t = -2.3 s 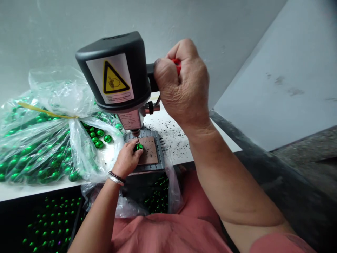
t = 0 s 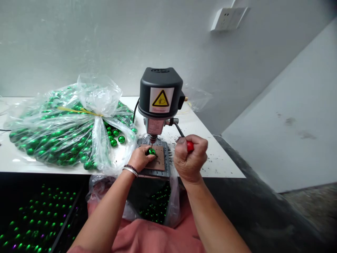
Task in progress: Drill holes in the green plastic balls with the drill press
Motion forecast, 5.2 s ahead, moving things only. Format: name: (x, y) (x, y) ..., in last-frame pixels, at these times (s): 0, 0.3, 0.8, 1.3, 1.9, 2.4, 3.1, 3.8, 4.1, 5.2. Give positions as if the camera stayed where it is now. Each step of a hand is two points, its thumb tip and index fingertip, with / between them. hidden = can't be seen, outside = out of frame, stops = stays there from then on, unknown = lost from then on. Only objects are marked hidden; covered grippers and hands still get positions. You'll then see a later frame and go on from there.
drill press feed lever with red knob: (188, 145) (193, 136) (200, 102) (201, 105) (200, 112) (200, 114) (200, 114) (197, 88) (199, 88) (194, 136)
shiny green plastic ball: (152, 153) (151, 153) (146, 186) hidden hidden hidden hidden hidden hidden hidden
shiny green plastic ball: hidden hidden hidden hidden hidden (124, 142) (144, 148) (146, 151) (148, 150) (152, 151)
left hand: (154, 155)/(155, 152) (154, 156)/(154, 152) (148, 174)/(148, 161) (91, 134)/(87, 134) (122, 137)/(120, 133) (125, 145)/(123, 139) (147, 148)/(142, 147) (148, 153)/(146, 147) (149, 152)/(148, 146) (155, 155)/(152, 154)
right hand: (179, 144)/(182, 141) (186, 131)/(187, 131) (190, 95)/(190, 102) (190, 97)/(191, 104) (188, 105)/(190, 110) (190, 107)/(191, 111) (190, 108)/(192, 113) (188, 81)/(196, 92) (189, 80)/(197, 92) (185, 131)/(188, 133)

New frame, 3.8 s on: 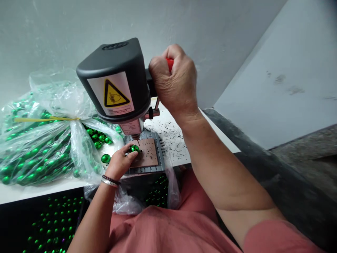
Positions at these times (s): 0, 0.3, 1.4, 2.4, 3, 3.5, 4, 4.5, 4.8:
drill press feed lever with red knob: (168, 66) (170, 66) (174, 135) (173, 144) (174, 108) (175, 109) (173, 75) (170, 66) (170, 65)
shiny green plastic ball: (135, 150) (137, 149) (142, 149) (142, 149) hidden hidden hidden hidden hidden
shiny green plastic ball: hidden hidden hidden hidden (126, 163) (133, 156) (131, 151) (133, 151) (137, 150)
left hand: (136, 152)/(135, 145) (138, 151)/(137, 144) (144, 152)/(142, 151) (144, 153)/(141, 153) (137, 162)/(136, 156) (138, 161)/(133, 150) (132, 154)/(134, 148) (137, 154)/(132, 149) (140, 154)/(135, 147)
right hand: (154, 58)/(167, 72) (154, 57)/(169, 72) (162, 130)/(166, 132) (162, 141)/(164, 139) (162, 103)/(165, 109) (162, 104)/(166, 108) (158, 68)/(165, 82) (154, 56)/(165, 72) (154, 56)/(164, 72)

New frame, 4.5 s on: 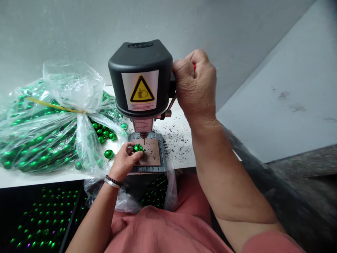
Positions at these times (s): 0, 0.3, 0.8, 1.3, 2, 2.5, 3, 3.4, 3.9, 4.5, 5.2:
drill press feed lever with red knob: (193, 69) (193, 68) (194, 68) (193, 69) (188, 138) (185, 145) (197, 95) (195, 95) (197, 97) (198, 101) (198, 82)
shiny green plastic ball: (138, 149) (141, 149) (143, 148) (145, 148) (145, 149) (145, 149) (144, 155) hidden hidden hidden hidden
shiny green plastic ball: (109, 155) (109, 155) (109, 155) (109, 155) (109, 155) (109, 155) (109, 155) (109, 153) (117, 147) (141, 148) (140, 146)
left hand: (142, 152)/(136, 146) (144, 152)/(139, 146) (146, 152)/(143, 144) (148, 151)/(144, 144) (148, 151)/(145, 144) (147, 152)/(144, 144) (147, 160)/(146, 153) (110, 153)/(109, 147) (118, 149)/(118, 145) (146, 151)/(142, 144) (145, 148)/(141, 141)
right hand: (177, 58)/(186, 74) (179, 57)/(186, 74) (179, 60)/(186, 74) (177, 58)/(184, 75) (179, 130)/(180, 133) (174, 141)/(177, 140) (184, 84)/(185, 96) (184, 87)/(184, 96) (184, 91)/(187, 98) (186, 92)/(188, 101) (182, 72)/(192, 86)

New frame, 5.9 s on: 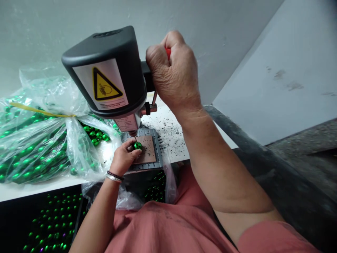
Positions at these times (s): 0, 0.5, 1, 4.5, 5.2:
drill press feed lever with red knob: (167, 55) (171, 84) (170, 136) (177, 70) (172, 80)
clear plastic bag of green balls with yellow tie: (52, 136) (52, 136) (52, 136) (45, 135) (49, 133)
left hand: (141, 150)/(137, 142) (142, 150)/(140, 141) (142, 150)/(139, 140) (26, 159)/(17, 158) (76, 167)/(64, 162)
right hand: (149, 44)/(165, 60) (156, 76)/(164, 87) (160, 130)/(162, 131) (156, 66)/(163, 75) (152, 72)/(160, 80)

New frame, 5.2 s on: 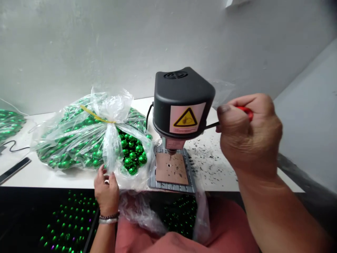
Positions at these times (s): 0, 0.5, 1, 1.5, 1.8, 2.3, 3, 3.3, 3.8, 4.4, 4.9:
drill press feed lever with red knob: (242, 114) (240, 117) (243, 119) (243, 121) (244, 122) (249, 121) (247, 120) (247, 129) (231, 161) (226, 170) (244, 122)
shiny green plastic ball: hidden (144, 159) (155, 162) (167, 163) (167, 164) (165, 166) (168, 164) (170, 163) (169, 163) (170, 164) (184, 208)
left hand: (112, 171)/(102, 164) (144, 164)/(143, 154) (154, 160)/(154, 156) (169, 167)/(167, 157) (170, 167)/(167, 157) (169, 167)/(164, 159) (171, 165)/(167, 157) (174, 166)/(168, 157) (174, 167)/(168, 157) (173, 167)/(168, 158) (173, 179)/(169, 173)
right hand: (221, 105)/(221, 110) (220, 110)/(221, 114) (225, 110)/(224, 116) (237, 112)/(224, 115) (236, 111)/(229, 117) (232, 112)/(239, 121) (228, 111)/(238, 120) (233, 120)/(237, 128) (216, 156)/(225, 158) (211, 163)/(217, 161) (228, 115)/(228, 121)

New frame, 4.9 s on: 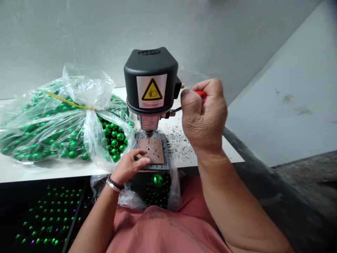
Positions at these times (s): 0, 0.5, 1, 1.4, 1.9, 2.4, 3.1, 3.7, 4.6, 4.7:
drill press feed lever with red knob: (199, 97) (200, 99) (200, 101) (201, 100) (201, 101) (196, 120) (189, 138) (184, 145) (195, 116) (196, 117)
right hand: (188, 90)/(189, 97) (187, 91)/(192, 99) (188, 93)/(191, 101) (189, 93)/(192, 100) (190, 93)/(191, 100) (185, 114)/(191, 118) (179, 134)/(183, 133) (175, 141)/(179, 140) (183, 111)/(187, 114) (185, 112)/(188, 115)

